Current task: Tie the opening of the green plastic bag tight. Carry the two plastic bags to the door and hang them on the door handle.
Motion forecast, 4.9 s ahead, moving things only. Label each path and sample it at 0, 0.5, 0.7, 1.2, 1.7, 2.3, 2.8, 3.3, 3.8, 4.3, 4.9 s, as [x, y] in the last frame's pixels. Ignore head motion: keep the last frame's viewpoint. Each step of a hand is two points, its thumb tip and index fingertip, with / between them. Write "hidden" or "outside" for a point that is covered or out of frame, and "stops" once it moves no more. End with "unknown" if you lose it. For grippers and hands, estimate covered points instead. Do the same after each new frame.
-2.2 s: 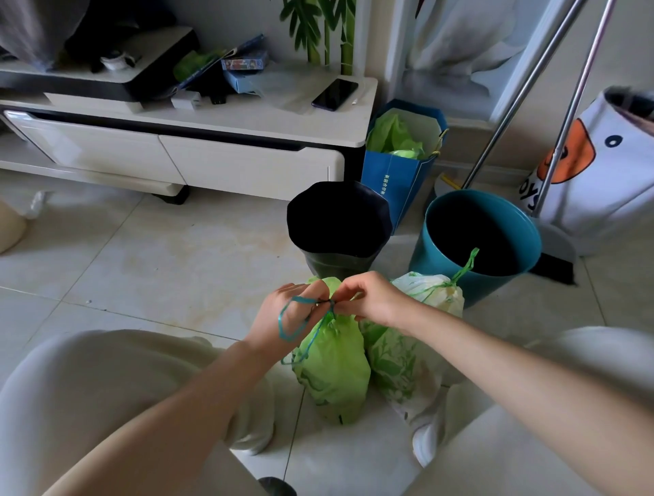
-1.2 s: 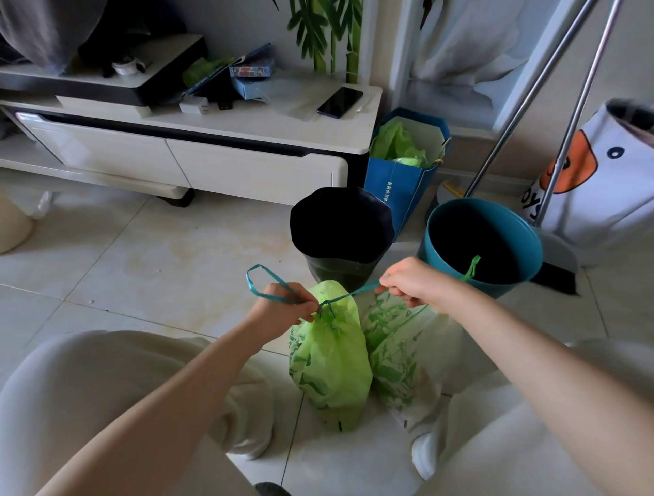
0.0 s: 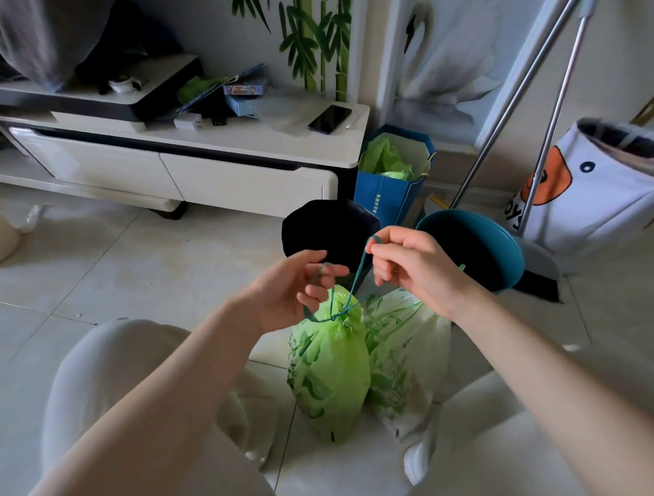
green drawstring plastic bag: [329, 368] [337, 359] [338, 355] [337, 350] [340, 353] [385, 369] [522, 385] outside outside hidden hidden
white plastic bag with leaf print: [407, 360] [407, 360] [407, 360] [404, 353] [402, 364] [434, 363] [569, 417] outside outside hidden hidden
left hand: [330, 255]/[351, 271] [348, 233]/[362, 237] [361, 233]/[374, 235] [358, 238]/[368, 243] [371, 241]/[382, 247] [467, 253]/[463, 274] outside outside outside unknown
right hand: [371, 249]/[368, 254] [376, 287]/[364, 293] [421, 278]/[414, 285] [453, 274]/[460, 282] [408, 322]/[414, 313] [485, 305]/[492, 310] outside outside unknown

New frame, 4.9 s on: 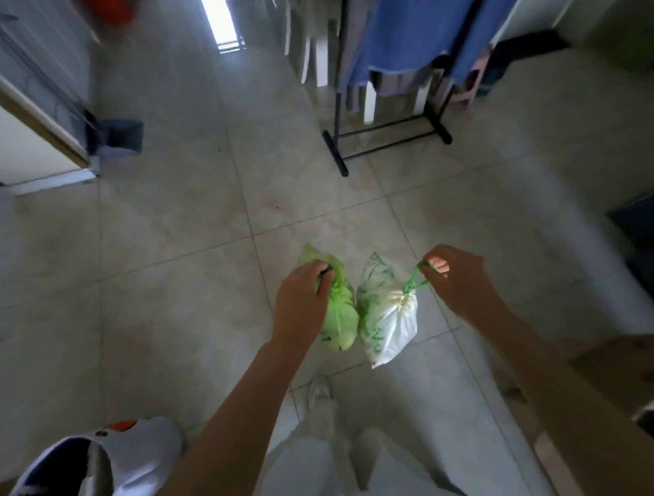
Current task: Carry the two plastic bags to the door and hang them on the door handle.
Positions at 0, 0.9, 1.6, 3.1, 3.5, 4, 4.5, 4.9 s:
green drawstring plastic bag: [336, 309] [476, 186] [575, 71] outside outside outside outside outside
white plastic bag with leaf print: [387, 315] [523, 182] [613, 83] outside outside outside outside outside
left hand: [326, 271]/[325, 273] [477, 143]/[473, 148] [593, 43]/[583, 56] outside outside outside outside outside
right hand: [423, 268]/[423, 268] [547, 156]/[547, 156] outside outside outside outside outside outside

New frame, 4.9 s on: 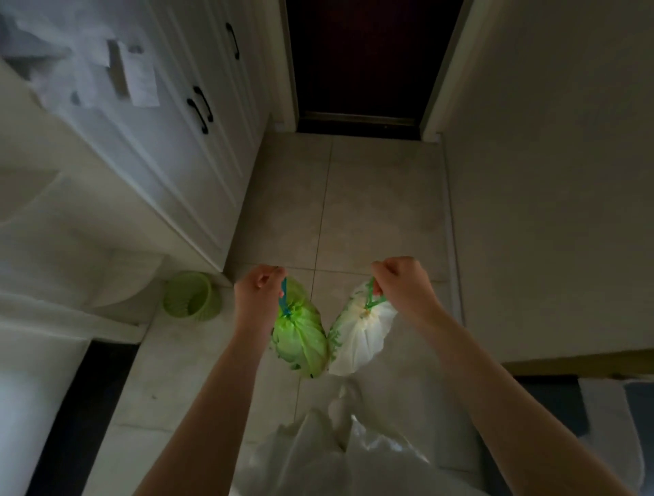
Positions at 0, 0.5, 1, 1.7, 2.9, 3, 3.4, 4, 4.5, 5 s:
green drawstring plastic bag: [300, 333] [318, 198] [331, 99] [334, 15] [307, 7] [307, 14] [304, 44] [296, 64] [287, 63] [287, 66]
white plastic bag with leaf print: [361, 330] [365, 182] [365, 95] [361, 11] outside outside [321, 23] [309, 57] [303, 62] [305, 68]
left hand: [283, 273]/[285, 283] [308, 158]/[318, 156] [326, 65]/[332, 66] [318, 2]/[325, 1] [296, 7]/[296, 9] [296, 14]/[295, 16] [300, 45]/[297, 49] [281, 61]/[284, 56] [276, 49]/[275, 52] [278, 57]/[279, 59]
right hand: [377, 266]/[377, 291] [375, 134]/[373, 146] [375, 62]/[372, 66] outside outside outside [324, 21]/[323, 18] [302, 44]/[300, 42] [291, 40]/[290, 39] [289, 42]/[291, 49]

